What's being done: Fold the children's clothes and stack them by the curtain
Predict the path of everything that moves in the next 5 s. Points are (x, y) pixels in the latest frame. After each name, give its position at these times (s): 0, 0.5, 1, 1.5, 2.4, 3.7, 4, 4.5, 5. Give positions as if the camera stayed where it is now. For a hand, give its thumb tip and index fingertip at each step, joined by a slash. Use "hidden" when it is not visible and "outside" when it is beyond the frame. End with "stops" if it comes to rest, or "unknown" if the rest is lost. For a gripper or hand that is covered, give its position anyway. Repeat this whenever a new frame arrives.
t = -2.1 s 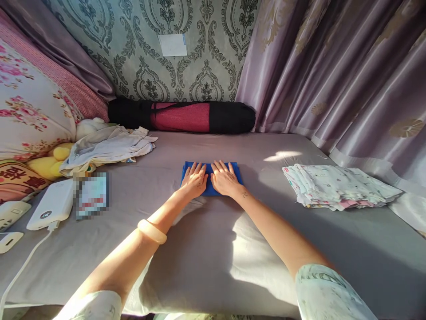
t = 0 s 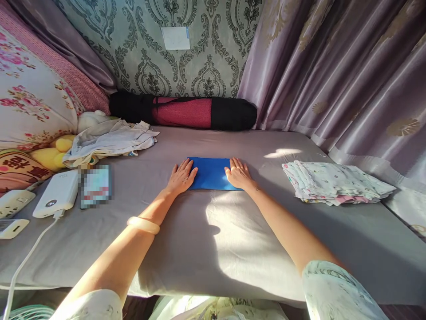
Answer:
left hand: (196, 169)/(193, 161) (192, 169)/(192, 161) (189, 168)/(192, 161) (182, 166)/(187, 160) (170, 157)/(179, 158) (207, 170)/(208, 161) (207, 169)/(206, 161) (204, 167)/(201, 159) (212, 180)/(204, 166)
right hand: (227, 167)/(231, 160) (204, 171)/(208, 162) (202, 170)/(207, 162) (189, 170)/(193, 160) (183, 166)/(188, 158) (212, 172)/(210, 161) (213, 170)/(212, 160) (222, 167)/(226, 159) (220, 175)/(224, 165)

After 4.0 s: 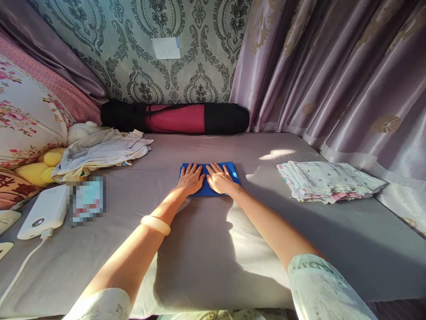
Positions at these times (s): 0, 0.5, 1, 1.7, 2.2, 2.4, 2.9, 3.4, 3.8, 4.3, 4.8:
blue folded garment: (207, 180) (207, 180) (207, 180) (210, 180) (209, 181) (210, 181) (210, 179) (211, 168) (211, 163) (210, 173) (210, 174)
left hand: (203, 175)/(202, 167) (200, 173)/(196, 165) (208, 186)/(199, 172) (194, 168)/(197, 169) (192, 169)/(191, 164) (192, 169)/(191, 165) (191, 168)/(190, 165) (190, 156)/(190, 157) (185, 163)/(193, 160) (179, 190)/(193, 188) (208, 175)/(206, 167)
right hand: (209, 175)/(207, 166) (218, 172)/(221, 163) (216, 181)/(220, 169) (223, 166)/(219, 165) (222, 169)/(223, 163) (222, 169)/(223, 164) (225, 167)/(226, 163) (235, 158)/(230, 155) (240, 163)/(230, 163) (241, 185)/(230, 187) (214, 175)/(212, 165)

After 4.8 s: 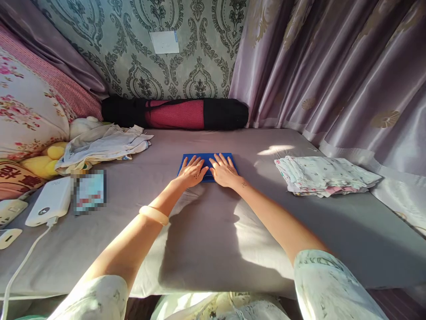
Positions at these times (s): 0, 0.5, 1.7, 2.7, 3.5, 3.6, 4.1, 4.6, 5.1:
left hand: (206, 169)/(205, 161) (210, 177)/(205, 164) (202, 162)/(195, 155) (196, 169)/(190, 161) (200, 174)/(191, 162) (198, 174)/(191, 161) (185, 169)/(186, 161) (179, 170)/(180, 160) (174, 160)/(180, 161)
right hand: (212, 169)/(210, 160) (212, 171)/(210, 163) (220, 161)/(223, 153) (218, 163)/(222, 156) (204, 162)/(207, 155) (200, 161)/(202, 154) (198, 163)/(200, 156) (188, 163)/(193, 155) (183, 162)/(187, 153)

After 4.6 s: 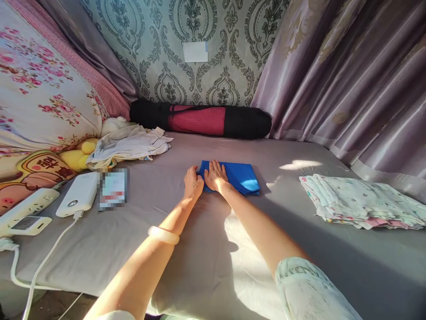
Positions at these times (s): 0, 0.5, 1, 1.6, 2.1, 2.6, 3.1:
left hand: (197, 177)/(199, 167) (194, 167)/(199, 168) (196, 167)/(202, 167) (213, 179)/(215, 172) (218, 180)/(214, 171) stops
right hand: (206, 171)/(211, 163) (202, 169)/(205, 160) (200, 171)/(200, 163) (215, 174)/(214, 165) (227, 172)/(228, 164) (229, 171)/(230, 164) (238, 175)/(240, 166)

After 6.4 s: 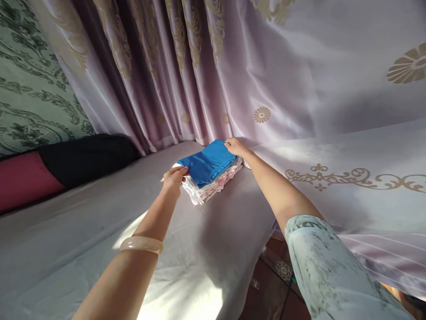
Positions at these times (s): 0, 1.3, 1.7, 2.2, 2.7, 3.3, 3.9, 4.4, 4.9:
left hand: (192, 165)/(187, 167) (200, 179)/(199, 175) (205, 184)/(206, 175) (187, 198)/(187, 185) (101, 238)/(103, 225) (68, 253)/(72, 238) (68, 253)/(74, 238) (71, 251)/(76, 237) (69, 250)/(73, 236)
right hand: (225, 144)/(225, 148) (229, 153)/(229, 153) (213, 155)/(213, 155) (204, 159)/(205, 154) (194, 171)/(194, 166) (180, 178)/(178, 175) (217, 159)/(223, 157) (193, 163)/(196, 153) (104, 233)/(105, 221)

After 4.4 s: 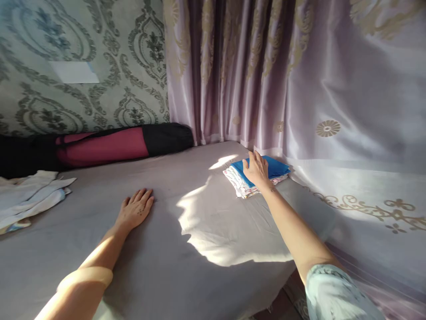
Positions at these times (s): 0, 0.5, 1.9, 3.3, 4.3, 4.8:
white child's garment: (28, 194) (28, 194) outside (44, 171) (167, 136) (120, 169)
left hand: (151, 199)/(151, 191) (151, 198)/(151, 189) outside (35, 136)/(31, 126) (155, 131)/(161, 102) (59, 134)/(58, 113)
right hand: (245, 161)/(248, 153) (170, 195)/(170, 187) (164, 199)/(166, 190) (162, 199)/(165, 190) (162, 165)/(176, 152) (174, 161)/(173, 151)

